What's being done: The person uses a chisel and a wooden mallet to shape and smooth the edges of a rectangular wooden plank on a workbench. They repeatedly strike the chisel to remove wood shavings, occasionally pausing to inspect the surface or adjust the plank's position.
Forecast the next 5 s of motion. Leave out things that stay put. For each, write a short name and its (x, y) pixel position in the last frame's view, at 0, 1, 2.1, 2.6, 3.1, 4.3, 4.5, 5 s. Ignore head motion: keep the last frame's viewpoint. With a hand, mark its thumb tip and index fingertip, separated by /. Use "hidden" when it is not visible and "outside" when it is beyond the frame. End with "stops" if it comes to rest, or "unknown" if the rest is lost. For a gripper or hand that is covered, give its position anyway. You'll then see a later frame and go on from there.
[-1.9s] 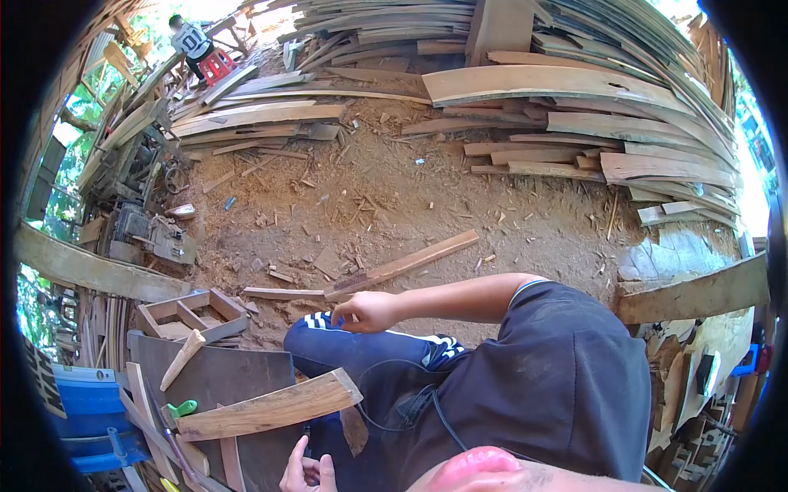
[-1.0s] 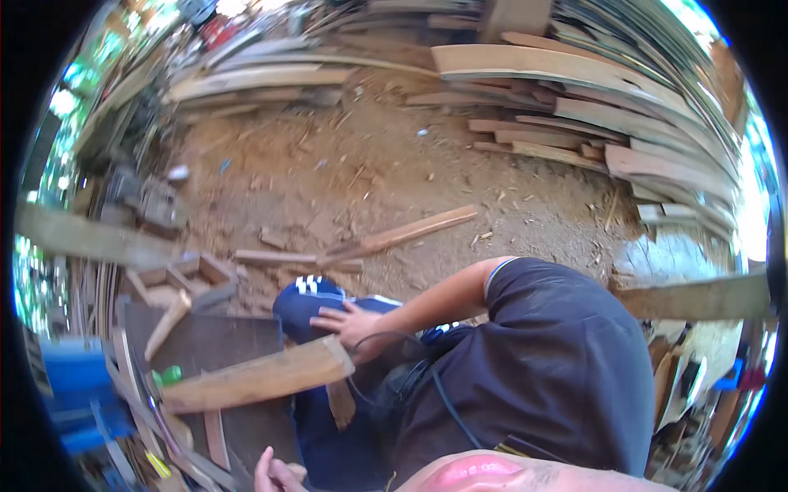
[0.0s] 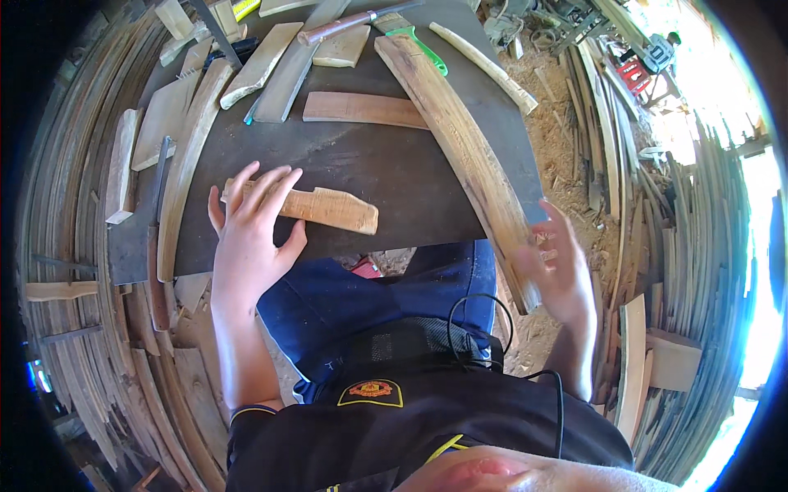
long light wooden plank: (469, 154) (407, 192) (376, 183) stops
small notched wood piece: (304, 204) (250, 163) (235, 168) stops
wooden-handled chisel: (357, 20) (357, 20) (357, 20) (357, 20) (361, 39) (466, 66) (473, 61) (506, 75)
left hand: (292, 222)/(294, 173) (212, 166)/(219, 181) (543, 277)/(512, 184) (182, 440)/(123, 269) unknown
right hand: (521, 247)/(538, 217) (534, 236)/(525, 190) (412, 79)/(404, 71) (379, 52)/(353, 8) (366, 65)/(330, 43) (569, 59)/(554, 38) (521, 46)/(491, 22) (522, 39)/(499, 85)

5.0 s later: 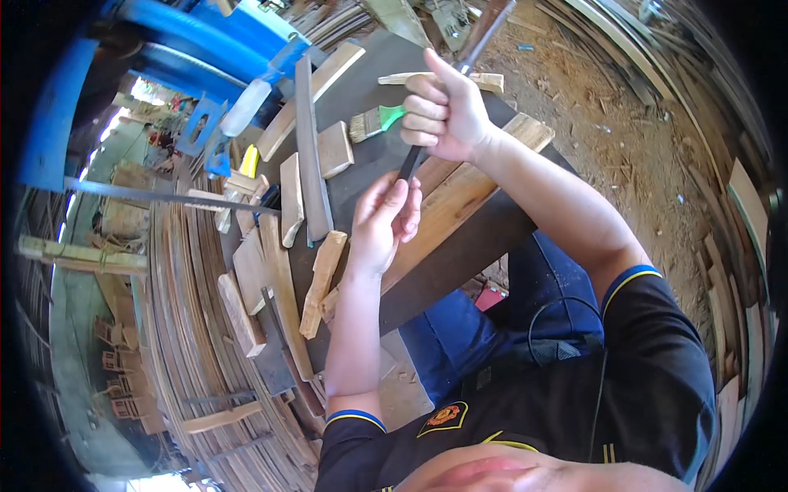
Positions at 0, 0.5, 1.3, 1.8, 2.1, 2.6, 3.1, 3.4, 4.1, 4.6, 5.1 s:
long light wooden plank: (441, 215) (441, 215) (417, 215) (418, 198) (434, 193) (443, 187) (436, 184) (433, 186) (427, 187) (423, 187) (419, 192)
wooden-handled chisel: (453, 84) (449, 91) (470, 69) (441, 91) (454, 93) (454, 93) (446, 96) (476, 76) (443, 100) (473, 78) (476, 81)
left hand: (399, 181)/(415, 183) (401, 189)/(413, 180) (435, 235)/(408, 199) (450, 199)/(410, 164) (451, 198)/(403, 178) (453, 198)/(396, 186) (448, 200)/(392, 184) (449, 198)/(392, 181) stops
right hand: (430, 50)/(451, 101) (428, 58)/(453, 110) (450, 31)/(469, 69) (421, 34)/(445, 69) (444, 26)/(464, 59) (440, 32)/(464, 64) (435, 36)/(457, 68) (470, 15)/(489, 44) (421, 44)/(450, 75) (462, 15)/(486, 46) (469, 16)/(490, 46)

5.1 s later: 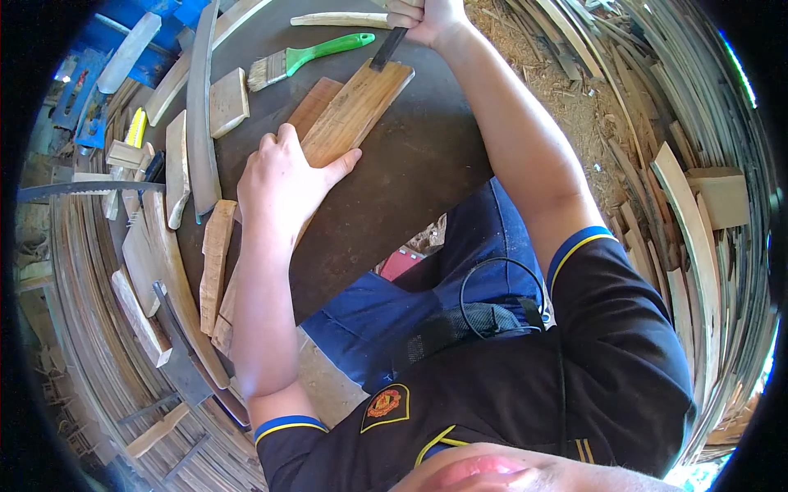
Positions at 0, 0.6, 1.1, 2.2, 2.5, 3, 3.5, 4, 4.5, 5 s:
wooden-handled chisel: (403, 25) (392, 42) (377, 59) hidden hidden hidden hidden hidden hidden (365, 86)

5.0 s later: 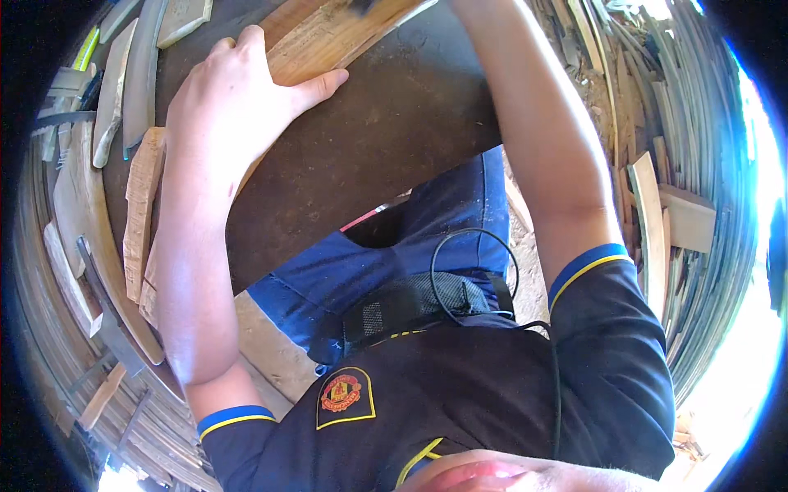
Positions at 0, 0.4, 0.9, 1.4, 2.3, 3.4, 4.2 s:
long light wooden plank: (288, 65) (299, 64) (284, 69) (284, 70) (275, 74) (270, 77) (268, 75)
wooden-handled chisel: (362, 5) outside outside outside outside outside hidden
left hand: (333, 79)/(249, 42) (337, 82)/(252, 45) (327, 82)/(244, 38) (332, 83)/(243, 44) (328, 79)/(241, 58) stops

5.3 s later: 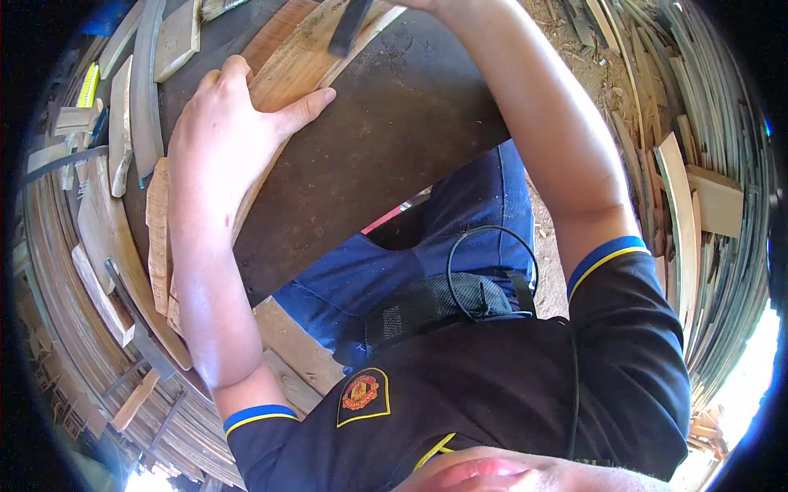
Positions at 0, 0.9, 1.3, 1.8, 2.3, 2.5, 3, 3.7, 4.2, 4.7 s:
long light wooden plank: (271, 91) (273, 84) (277, 83) (286, 78) (281, 82) (282, 82) (287, 79) (286, 82) (292, 75) (298, 72)
wooden-handled chisel: (352, 21) (380, 16) (380, 15) (365, 28) (346, 32) (351, 23) (363, 5) outside outside outside
left hand: (327, 94)/(245, 74) (341, 116)/(247, 76) (347, 116)/(250, 71) (353, 119)/(255, 66) stops

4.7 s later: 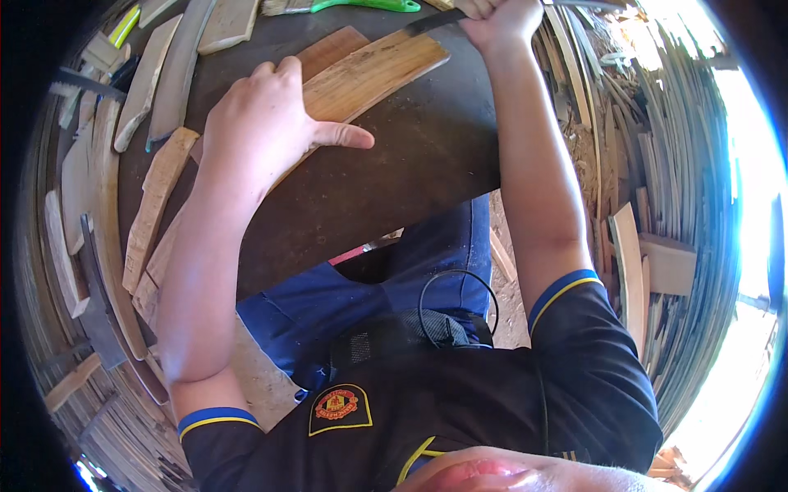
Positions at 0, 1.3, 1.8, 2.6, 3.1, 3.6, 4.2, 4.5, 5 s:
long light wooden plank: (319, 101) (310, 104) (312, 104) (307, 105) (269, 150) (268, 145) (272, 152) (260, 165) (294, 135)
wooden-handled chisel: (486, 9) (418, 19) (455, 10) (399, 30) (386, 55) (429, 51) (508, 34) (424, 52) (547, 158)
left hand: (360, 155)/(276, 78) (356, 152)/(271, 84) (362, 151)/(277, 81) (342, 148)/(273, 90) (231, 242)/(189, 189) (231, 232)/(194, 181) (233, 228)/(196, 183) (231, 237)/(194, 192) (223, 242)/(186, 200)
right hand: outside outside outside outside outside/(458, 2) outside/(490, 8) outside/(503, 24) outside/(430, 43) (531, 116)/(505, 157)

